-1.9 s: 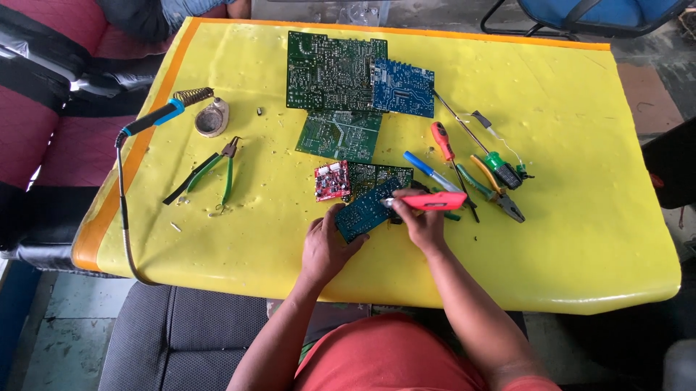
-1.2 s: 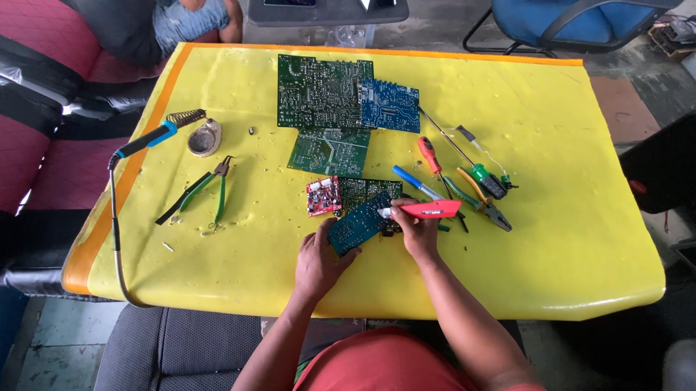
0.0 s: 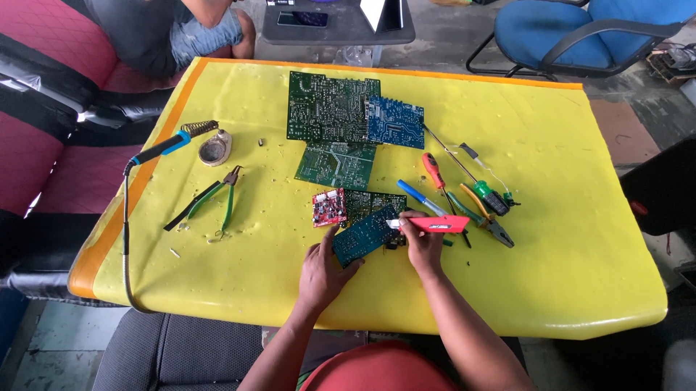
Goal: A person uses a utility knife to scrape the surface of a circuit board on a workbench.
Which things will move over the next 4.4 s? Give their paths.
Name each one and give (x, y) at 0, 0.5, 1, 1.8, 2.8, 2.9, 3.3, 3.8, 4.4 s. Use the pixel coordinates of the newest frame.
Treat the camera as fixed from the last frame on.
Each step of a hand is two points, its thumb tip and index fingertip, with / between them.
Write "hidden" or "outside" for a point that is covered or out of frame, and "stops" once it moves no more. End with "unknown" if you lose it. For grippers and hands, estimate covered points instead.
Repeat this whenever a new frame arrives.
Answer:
red utility knife: (432, 224) (426, 226) (423, 229) (424, 221) (443, 297) (443, 306) (439, 299) (444, 251) (408, 234)
narrow teal circuit board: (365, 236) (364, 236) (365, 236) (364, 229) (357, 286) (362, 304) (360, 293) (366, 237) (364, 221)
left hand: (362, 263)/(335, 224) (361, 262)/(335, 225) (360, 263)/(335, 227) (359, 255)/(341, 218) (348, 317)/(334, 267) (354, 340)/(338, 287) (349, 323)/(338, 278) (355, 259)/(344, 219) (356, 245)/(338, 206)
right hand: (401, 222)/(400, 219) (394, 223)/(395, 220) (390, 225)/(391, 221) (391, 221)/(392, 216) (412, 297)/(402, 288) (413, 308)/(402, 300) (408, 299)/(398, 288) (412, 244)/(409, 232) (382, 225)/(386, 213)

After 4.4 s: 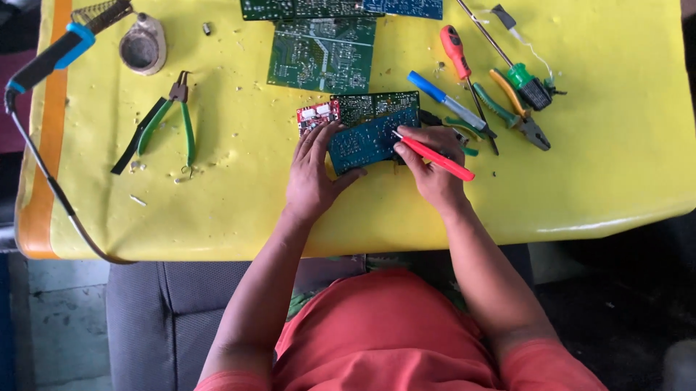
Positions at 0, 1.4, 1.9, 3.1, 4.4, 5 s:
red utility knife: (434, 155) (466, 112) (452, 127) (418, 152) (407, 157) (392, 149)
narrow teal circuit board: (373, 140) (368, 114) (370, 115) (368, 117) (367, 117) (359, 120)
left hand: (365, 172)/(336, 124) (353, 144)/(327, 95) stops
right hand: (399, 145)/(404, 128) (423, 110)/(422, 98) (409, 114)/(409, 106) (393, 130)/(389, 121) (384, 134)/(381, 122) (366, 130)/(359, 119)

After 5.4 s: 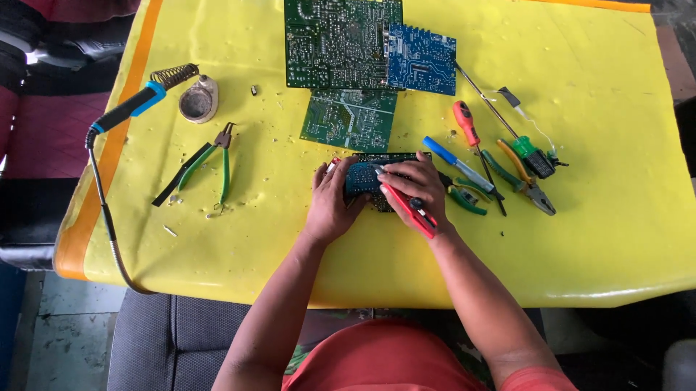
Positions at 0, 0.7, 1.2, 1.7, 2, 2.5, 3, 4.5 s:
red utility knife: (408, 205) (410, 213) (384, 215) (347, 222) (388, 212) (427, 210) (418, 210) (425, 214)
narrow teal circuit board: (380, 178) (378, 176) (348, 182) (310, 192) (355, 178) (383, 174) stops
left hand: (369, 198)/(354, 157) (369, 197)/(354, 157) (342, 206)/(321, 168) (307, 218)/(279, 185) (347, 203)/(323, 166) (370, 198)/(352, 158) stops
right hand: (383, 188)/(378, 179) (382, 193)/(374, 186) (356, 198)/(350, 193) (320, 212)/(313, 209) (363, 193)/(357, 186) (396, 191)/(389, 189) (398, 189)/(392, 181) (408, 189)/(400, 183)

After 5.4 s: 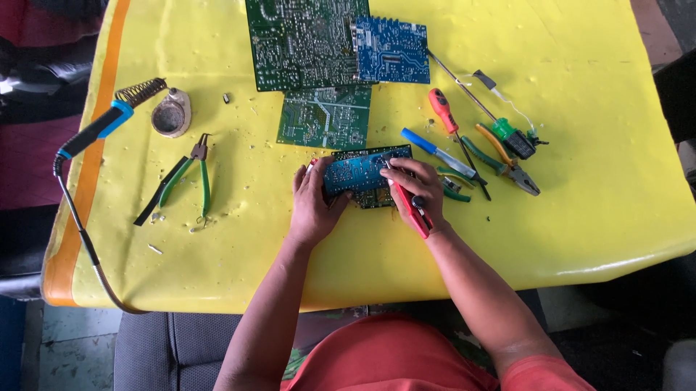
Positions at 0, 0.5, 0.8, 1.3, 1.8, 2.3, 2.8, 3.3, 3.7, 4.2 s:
red utility knife: (410, 204) (403, 205) (405, 203) (400, 209) (402, 207) (394, 209) (393, 214) (395, 211) (393, 212) (398, 208)
right hand: (393, 180)/(383, 172) (390, 181)/(380, 174) (390, 181)/(381, 173) (380, 186)/(372, 181) (380, 185)/(373, 178) (378, 185)/(371, 179) (372, 190)/(366, 186) (376, 189)/(370, 180) (368, 193)/(364, 186) (380, 186)/(374, 180)

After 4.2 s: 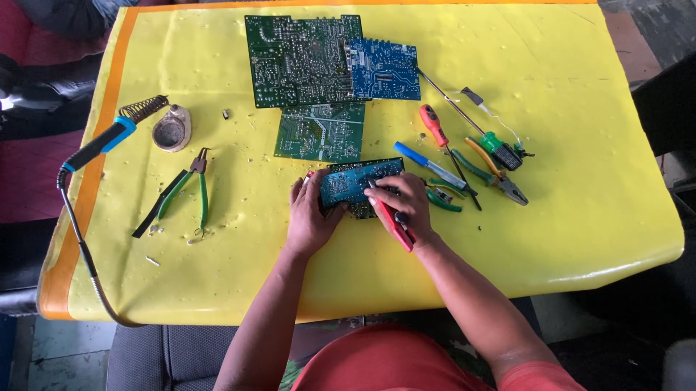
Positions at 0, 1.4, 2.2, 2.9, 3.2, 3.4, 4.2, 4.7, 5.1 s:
right hand: (374, 198)/(369, 192) (384, 195)/(375, 189) (386, 195)/(377, 190) (381, 198)/(374, 195) (380, 199)/(373, 198) (389, 192)/(381, 187) (383, 196)/(375, 192) (381, 199)/(374, 197) (378, 202)/(371, 201)

